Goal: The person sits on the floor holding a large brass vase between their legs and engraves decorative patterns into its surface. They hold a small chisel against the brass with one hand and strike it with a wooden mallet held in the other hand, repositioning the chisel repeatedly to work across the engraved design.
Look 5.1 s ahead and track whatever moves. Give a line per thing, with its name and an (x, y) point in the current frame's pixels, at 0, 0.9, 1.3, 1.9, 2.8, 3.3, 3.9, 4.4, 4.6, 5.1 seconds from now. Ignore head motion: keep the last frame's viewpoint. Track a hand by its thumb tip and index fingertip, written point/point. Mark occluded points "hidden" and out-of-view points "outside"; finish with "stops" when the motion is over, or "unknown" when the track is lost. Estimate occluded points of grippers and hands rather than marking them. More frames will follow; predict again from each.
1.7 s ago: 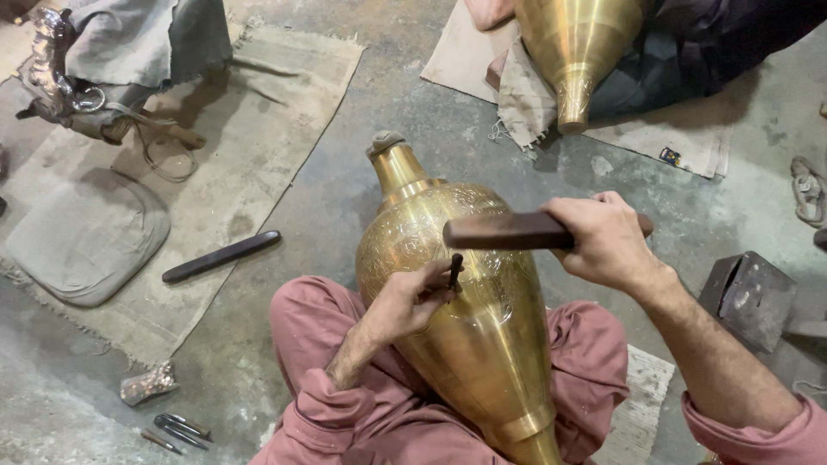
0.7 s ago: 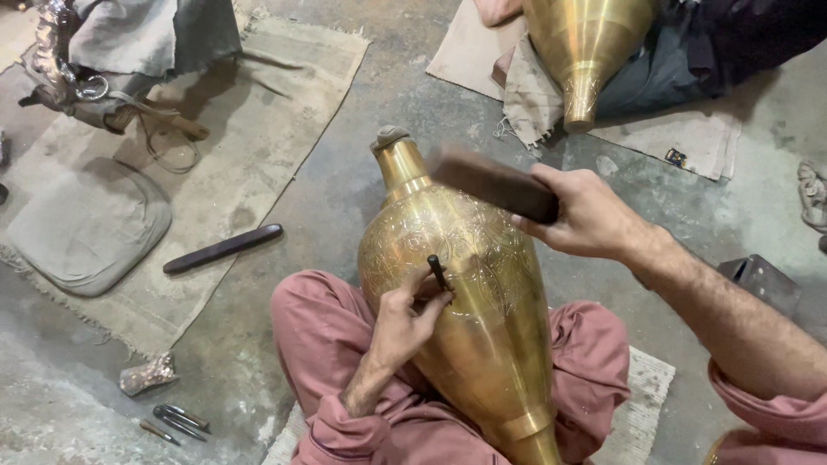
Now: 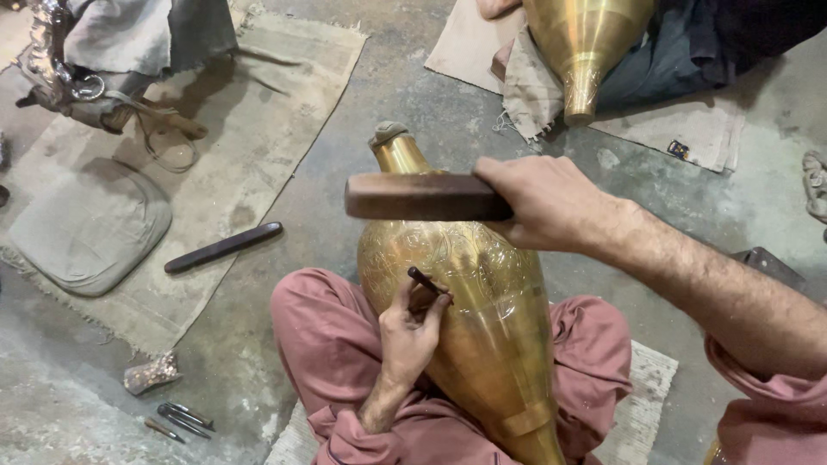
wooden mallet stick: (465, 199) (436, 239) (491, 240) (568, 309) (557, 238) (435, 268) (406, 304) (441, 257) (437, 271) (464, 237)
small dark chisel: (428, 283) (418, 300) (428, 303) (495, 283) (417, 311) (418, 321) (418, 331) (423, 323) (424, 326) (426, 305)
left hand: (443, 298)/(432, 279) (441, 311)/(426, 298) (434, 308)/(415, 290) (480, 302)/(501, 276) (440, 315)/(426, 304) (439, 325)/(410, 309) (446, 318)/(431, 311) (447, 321)/(427, 313) (446, 322)/(430, 313) (447, 310)/(441, 299)
right hand: (487, 214)/(492, 194) (442, 232)/(441, 221) (485, 241)/(481, 228) (579, 333)/(578, 297) (560, 237)/(551, 228) (426, 290)/(430, 261) (410, 299)/(414, 278) (443, 253)/(443, 239) (440, 276)/(435, 255) (443, 245)/(461, 230)

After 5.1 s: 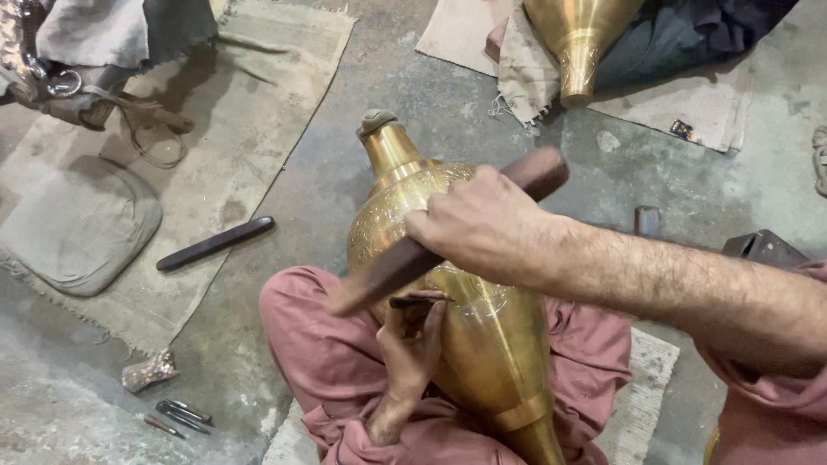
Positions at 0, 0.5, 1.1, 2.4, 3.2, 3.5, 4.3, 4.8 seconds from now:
wooden mallet stick: (448, 231) (478, 214) (517, 221) (512, 215) (481, 241) (458, 284) (487, 268) (465, 274)
small dark chisel: (415, 301) (428, 287) (448, 274) (434, 291) (436, 312) hidden hidden hidden
left hand: (437, 306)/(431, 294) (445, 298)/(440, 287) (452, 297)/(449, 284) (449, 306)/(444, 294) (449, 319)/(434, 309) (451, 321)/(440, 309) (447, 320)/(434, 306) (463, 320)/(453, 302)
right hand: (427, 240)/(445, 224) (472, 217)/(469, 203) (533, 228)/(506, 205) (510, 220)/(507, 208) (482, 248)/(487, 230) (457, 284)/(462, 269) (467, 275)/(479, 257) (464, 277)/(479, 253)

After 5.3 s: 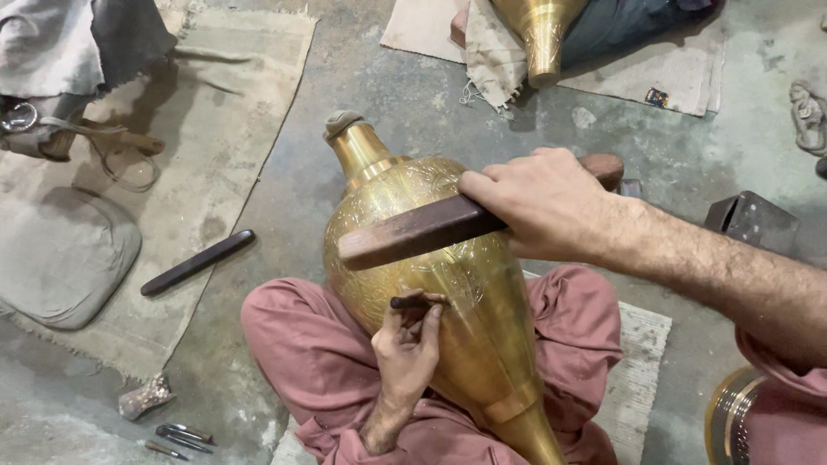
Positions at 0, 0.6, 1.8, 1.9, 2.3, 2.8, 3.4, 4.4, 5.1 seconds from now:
wooden mallet stick: (478, 211) (474, 209) (464, 240) (483, 239) (491, 249) (467, 286) (445, 289) (585, 303) (551, 267)
small dark chisel: (413, 301) (424, 288) (428, 299) (429, 308) hidden hidden hidden (327, 283) (363, 248)
left hand: (434, 310)/(419, 290) (436, 301)/(427, 281) (447, 311)/(435, 294) (449, 314)/(440, 297) (450, 316)/(426, 296) (451, 324)/(432, 306) (451, 320)/(431, 302) (357, 295)/(343, 272) (385, 267)/(372, 241)
right hand: (494, 218)/(483, 192) (471, 219)/(471, 203) (491, 234)/(480, 225) (481, 232)/(483, 223) (481, 253)/(484, 243) (480, 278)/(469, 255) (461, 282)/(455, 263) (542, 311)/(554, 306) (530, 299)/(535, 292)

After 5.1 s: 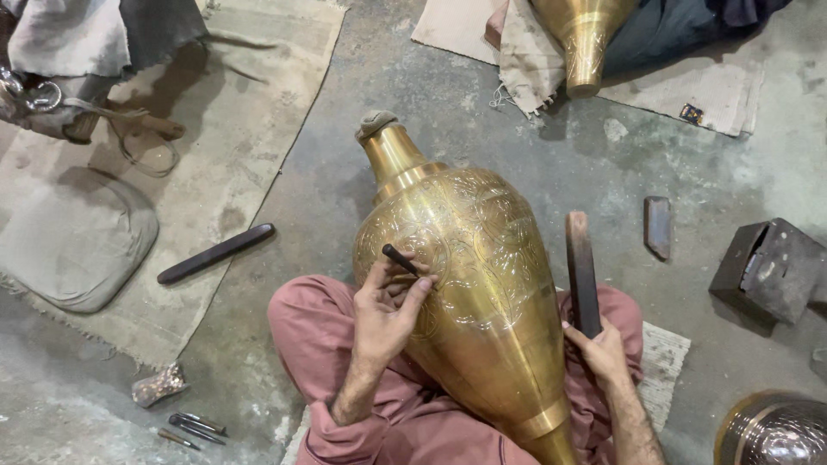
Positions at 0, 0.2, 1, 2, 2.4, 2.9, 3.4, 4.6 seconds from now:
wooden mallet stick: (583, 287) (584, 287) (626, 276) (530, 174) (518, 210) (482, 245) (542, 230) (582, 196)
small dark chisel: (403, 262) (388, 263) (372, 280) (448, 249) (448, 265) (455, 245) (462, 226) (464, 232)
left hand: (425, 283)/(413, 256) (410, 284)/(397, 256) (392, 298)/(383, 280) (462, 264)/(456, 250) (462, 270)/(452, 251) (465, 276)/(453, 259) (473, 252)/(463, 220) (476, 254)/(466, 222)
right hand: (559, 317)/(564, 311) (560, 316)/(568, 310) (579, 313)/(586, 301) (555, 211)/(563, 171) (540, 210)/(527, 189) (532, 228)/(529, 217) (558, 250)/(565, 222) (584, 218)/(595, 191)

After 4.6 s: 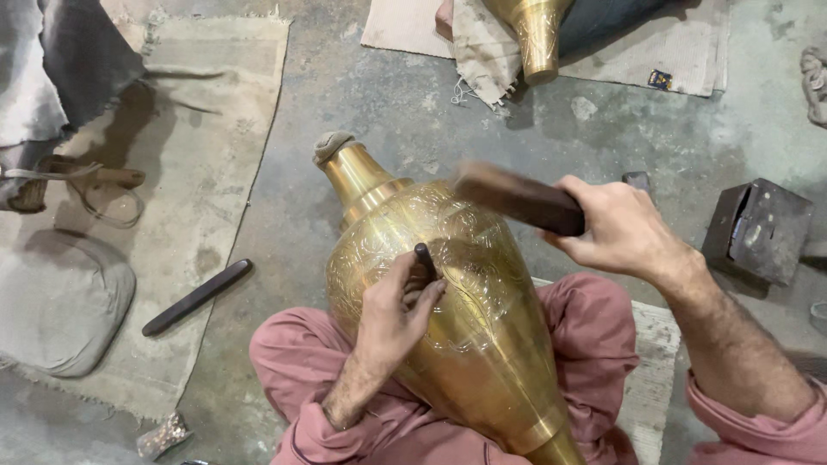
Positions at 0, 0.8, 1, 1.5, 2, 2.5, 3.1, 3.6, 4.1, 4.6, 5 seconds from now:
wooden mallet stick: (543, 207) (515, 207) (531, 216) (555, 239) (551, 298) (628, 288) (552, 217) (487, 193) (486, 216) (533, 209) (479, 253)
small dark chisel: (426, 262) (436, 255) (440, 254) (476, 267) (491, 277) (495, 288) (457, 256) (421, 271) (415, 280) (404, 297) (443, 291)
left hand: (441, 283)/(426, 252) (443, 280)/(431, 251) (445, 281)/(435, 255) (458, 291)/(482, 254) (465, 299)/(504, 270) (458, 301)/(494, 284) (447, 287)/(457, 245) (430, 296)/(414, 263) (424, 299)/(412, 274) (427, 300)/(406, 289) (411, 295)/(401, 279)
right hand: (549, 229)/(556, 200) (515, 213)/(514, 194) (532, 227)/(530, 201) (546, 255)/(558, 238) (563, 321)/(566, 293) (566, 301)/(575, 288) (548, 242)/(559, 221) (514, 221)/(511, 190) (505, 222)/(495, 200) (521, 211)/(511, 199) (487, 244)/(487, 234)

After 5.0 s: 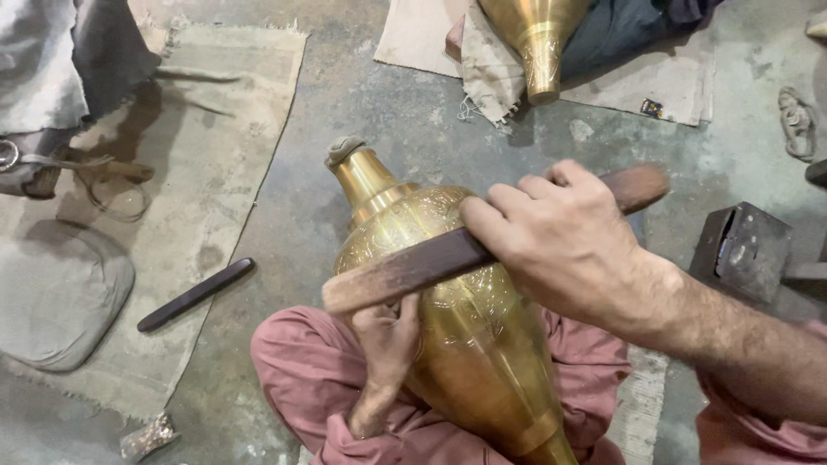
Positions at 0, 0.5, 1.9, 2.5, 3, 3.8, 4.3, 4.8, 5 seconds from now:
wooden mallet stick: (494, 240) (665, 359) (550, 263) (516, 216) (604, 277) (620, 283) (545, 252) (526, 226) (526, 235)
small dark chisel: (452, 285) (500, 279) (445, 264) (445, 261) (489, 282) (494, 285) (468, 262) (423, 288) (418, 304)
left hand: (421, 288)/(412, 272) (476, 295)/(501, 271) (453, 289)/(450, 260) (443, 292)/(445, 264) (466, 300)/(493, 277) (468, 302)/(504, 280) (456, 292)/(467, 259) (433, 298)/(430, 277) (434, 309)/(421, 287)
right hand: (501, 233)/(501, 222) (554, 342)/(577, 327) (556, 268)/(558, 256) (531, 228)/(534, 208) (568, 293)/(576, 273) (565, 301)/(576, 288) (560, 263)/(568, 259) (539, 227)/(519, 212) (499, 238)/(503, 227)

